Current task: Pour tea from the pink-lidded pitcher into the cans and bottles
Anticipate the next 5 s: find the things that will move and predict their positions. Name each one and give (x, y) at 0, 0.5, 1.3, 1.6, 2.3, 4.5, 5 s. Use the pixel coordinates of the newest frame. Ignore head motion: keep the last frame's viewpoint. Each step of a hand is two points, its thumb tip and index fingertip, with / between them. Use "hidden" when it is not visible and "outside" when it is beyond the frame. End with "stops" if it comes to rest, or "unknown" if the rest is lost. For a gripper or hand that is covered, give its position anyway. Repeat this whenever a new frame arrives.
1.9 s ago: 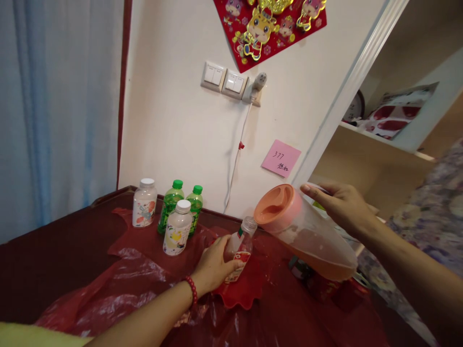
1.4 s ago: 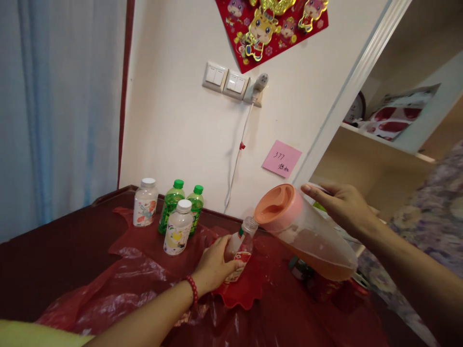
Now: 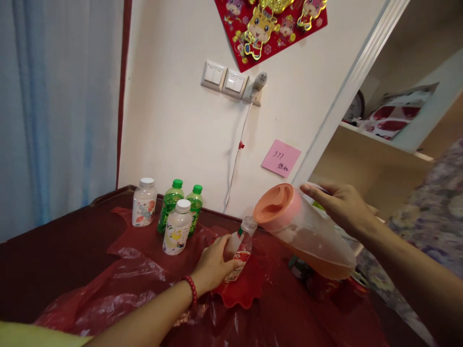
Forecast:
clear pitcher with pink lid: (305, 231) (302, 231) (303, 232) (302, 232) (304, 232) (273, 232) (275, 226)
left hand: (238, 262)/(235, 239) (238, 262)/(234, 239) (237, 262)/(234, 240) (237, 261)/(234, 238) (238, 262)/(234, 239) (240, 252)/(231, 232) (236, 250)/(228, 230)
right hand: (302, 186)/(305, 197) (300, 185)/(304, 197) (300, 186)/(302, 198) (299, 186)/(304, 198) (301, 187)/(308, 199) (295, 228)/(296, 227) unknown

